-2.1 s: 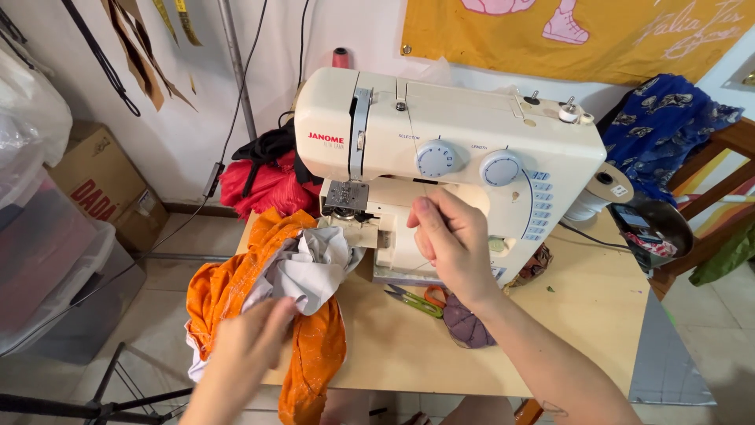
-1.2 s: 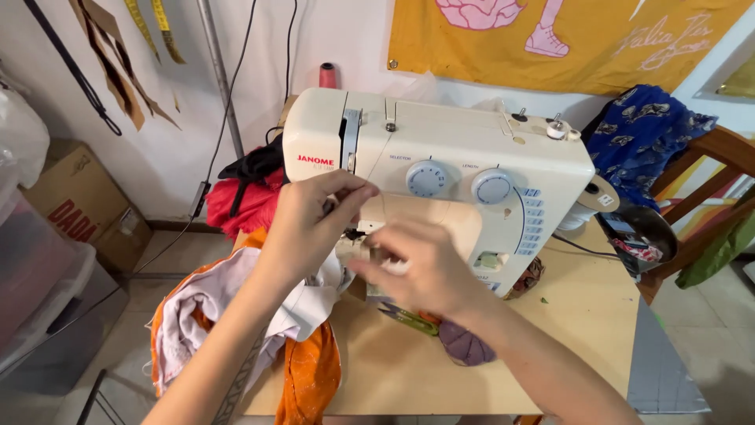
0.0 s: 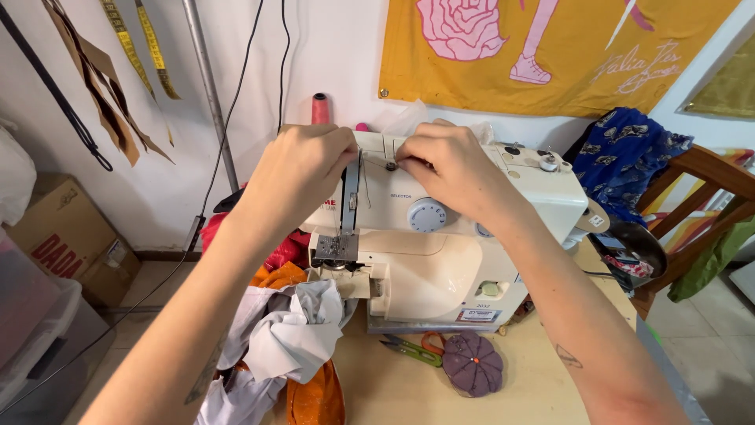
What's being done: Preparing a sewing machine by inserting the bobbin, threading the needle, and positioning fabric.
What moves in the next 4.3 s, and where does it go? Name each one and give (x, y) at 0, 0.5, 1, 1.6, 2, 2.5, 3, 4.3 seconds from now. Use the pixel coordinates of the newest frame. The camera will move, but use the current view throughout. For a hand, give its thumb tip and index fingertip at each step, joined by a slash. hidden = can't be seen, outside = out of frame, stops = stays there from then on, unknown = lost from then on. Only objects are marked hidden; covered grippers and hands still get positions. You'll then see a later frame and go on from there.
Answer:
black sewing thread: (375, 157) (384, 175) (376, 155) (377, 152) (380, 149) (366, 152) (345, 202) (343, 308)
left hand: (343, 156)/(345, 155) (356, 176)/(354, 176) (349, 158)/(351, 158) (347, 153)/(353, 150) (359, 141)/(357, 140) (340, 164)/(342, 163) (317, 222)/(327, 220) (330, 325)/(330, 329)
right hand: (404, 157)/(396, 162) (411, 164)/(403, 169) (408, 162)/(403, 164) (407, 161)/(398, 168) (404, 159)/(397, 164) (403, 159)/(396, 164) (406, 162)/(393, 161) (364, 347)/(352, 303)

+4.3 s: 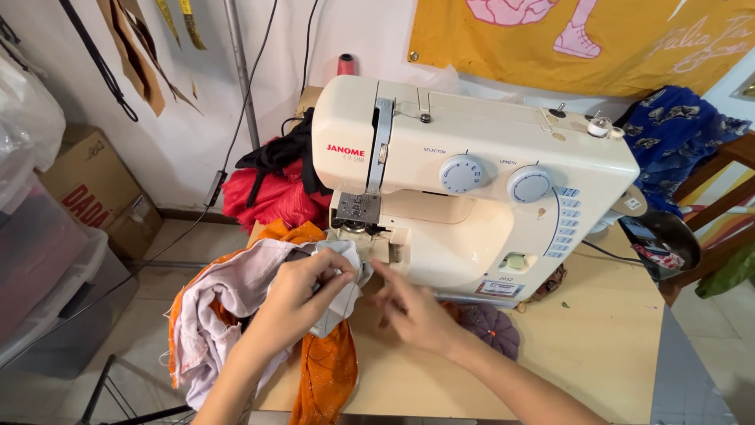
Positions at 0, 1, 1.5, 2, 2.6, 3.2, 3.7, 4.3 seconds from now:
black sewing thread: (362, 262) (373, 208) (367, 218) (360, 209) (358, 207) (350, 192) (363, 167) (395, 84)
left hand: (349, 275)/(348, 279) (369, 208)/(366, 199) (358, 211)/(348, 224) (359, 220)/(357, 215) (317, 198)/(358, 210) (335, 199)/(337, 199) (336, 144)/(335, 144) (361, 68)/(350, 80)
right hand: (380, 304)/(371, 259) (372, 214)/(369, 230) (373, 223)/(376, 211) (377, 210)/(357, 199) (378, 206)/(359, 196) (383, 213)/(364, 197) (394, 201)/(382, 190) (486, 108)/(491, 117)

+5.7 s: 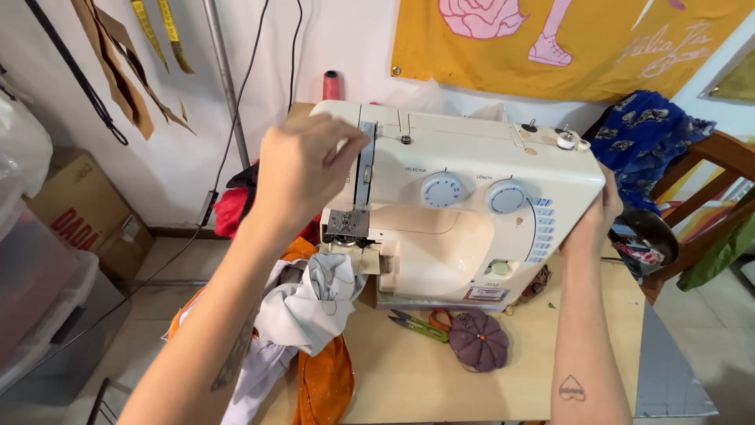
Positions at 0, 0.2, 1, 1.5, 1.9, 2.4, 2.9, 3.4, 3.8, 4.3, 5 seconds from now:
black sewing thread: (369, 137) (370, 114) (374, 261) (354, 281) (343, 253) (335, 245) (339, 227) (343, 228) (347, 260) (362, 283) (337, 309)
left hand: (361, 134)/(356, 145) (360, 109)/(356, 117) (349, 299)/(350, 310) (371, 328)/(355, 328) (346, 242)/(344, 243) (338, 250)/(334, 251) (329, 202)/(339, 190) (337, 218)/(335, 217) (352, 282)/(350, 280) (354, 292)/(354, 297) (317, 274)/(334, 246)
right hand: (589, 177)/(582, 161) (593, 176)/(584, 160) (388, 266)/(380, 258) (347, 251)/(343, 260) (349, 274)/(346, 278) (347, 235)/(340, 240) (351, 228)/(347, 229) (355, 233)/(352, 227) (356, 253)/(350, 240) (376, 289)/(375, 276) (365, 301)/(357, 295)

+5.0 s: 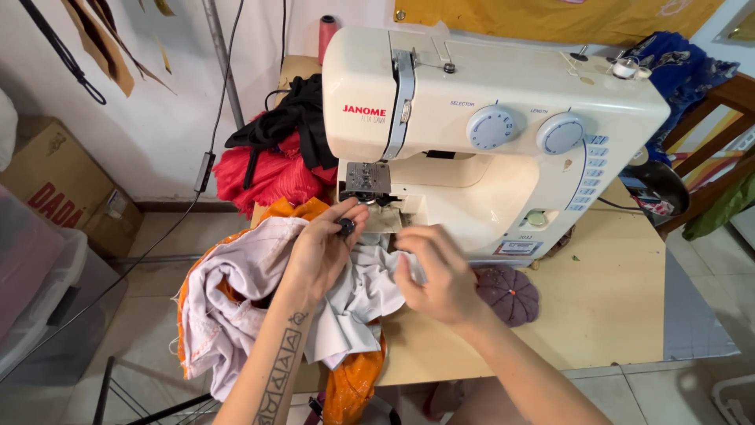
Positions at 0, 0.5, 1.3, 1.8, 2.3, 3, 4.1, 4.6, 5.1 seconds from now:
metal bobbin case with black bobbin: (346, 227) (367, 219) (374, 215) (375, 222) (379, 220) (380, 220) (360, 201) stops
left hand: (341, 231)/(355, 202) (380, 222)/(368, 201) (347, 210)/(350, 204) (346, 208)/(348, 202) (348, 212)/(351, 209) (324, 206)/(329, 205) (350, 215)/(352, 203) stops
right hand: (401, 255)/(394, 250) (368, 225)/(355, 208) (383, 210)/(371, 200) (383, 218)/(368, 209) (388, 203)/(367, 209) (387, 208)/(375, 214) (360, 202)/(365, 204) stops

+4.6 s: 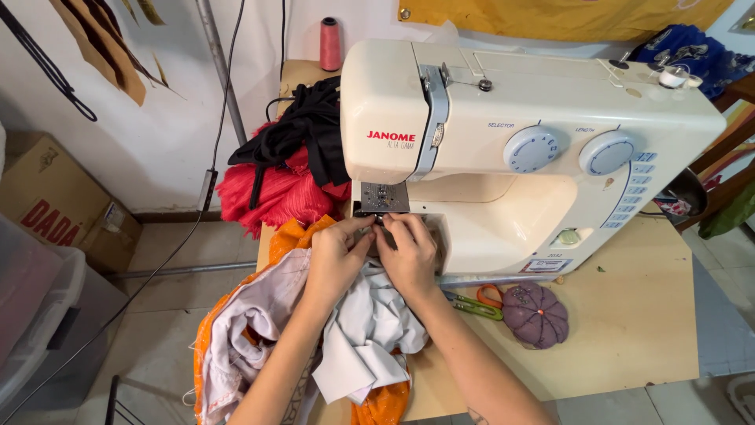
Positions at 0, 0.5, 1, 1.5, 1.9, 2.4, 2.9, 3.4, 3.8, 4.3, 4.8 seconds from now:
black sewing thread: hidden hidden hidden hidden hidden hidden (400, 236) (410, 232) (392, 294) (382, 312) (386, 300)
green thread snips: (474, 305) (474, 305) (474, 305) (474, 305) (474, 305) (474, 305) (474, 305) (453, 294) (456, 299) (451, 283) (402, 270)
left hand: (370, 236)/(374, 218) (370, 234)/(374, 219) (366, 231)/(369, 226) (368, 230)/(370, 229) (367, 227)/(367, 225) (358, 222)/(356, 207) (406, 222)/(388, 218) (409, 241)/(399, 253) (393, 301)/(377, 315) (384, 319)/(369, 333) (397, 318)/(389, 328)
right hand: (379, 219)/(383, 223) (380, 222)/(385, 225) (381, 223)/(384, 228) (381, 220)/(382, 223) (383, 221)/(376, 221) (372, 240)/(376, 243) (405, 252)/(407, 261) (454, 297)/(459, 303) (467, 319)/(460, 305) (464, 298)/(451, 289) (389, 275)/(399, 276)

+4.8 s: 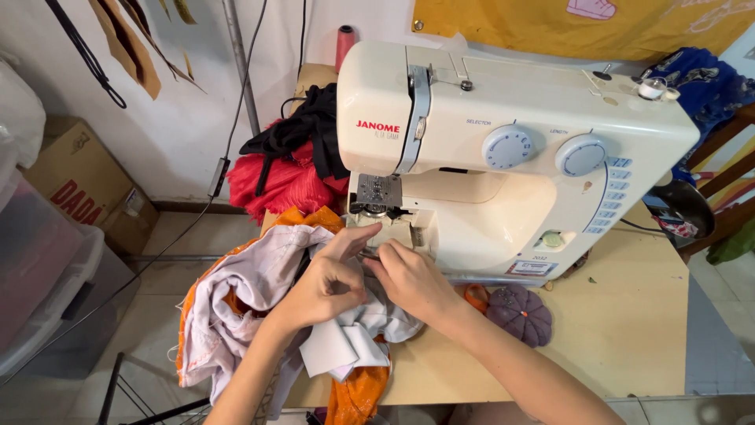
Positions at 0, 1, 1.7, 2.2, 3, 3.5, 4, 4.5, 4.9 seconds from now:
black sewing thread: (363, 277) (359, 228) (358, 243) (367, 247) (358, 221) (360, 225) (362, 217) (368, 217) (370, 220)
green thread snips: (387, 259) (427, 284) (442, 290) (456, 295) (456, 295) (456, 295) (456, 295) hidden hidden
left hand: (372, 295)/(364, 303) (358, 223)/(357, 228) (349, 253)/(352, 260) (358, 248)/(354, 243) (354, 219)/(352, 222) (361, 220)/(360, 229) (355, 209)/(357, 217) (361, 226)/(367, 204) (366, 220)/(364, 216)
right hand: (371, 260)/(382, 262) (437, 292)/(422, 277) (368, 247)/(361, 251) (371, 252)/(367, 252) (367, 231)/(367, 220) (364, 229)/(362, 226) (366, 221)/(366, 222) stops

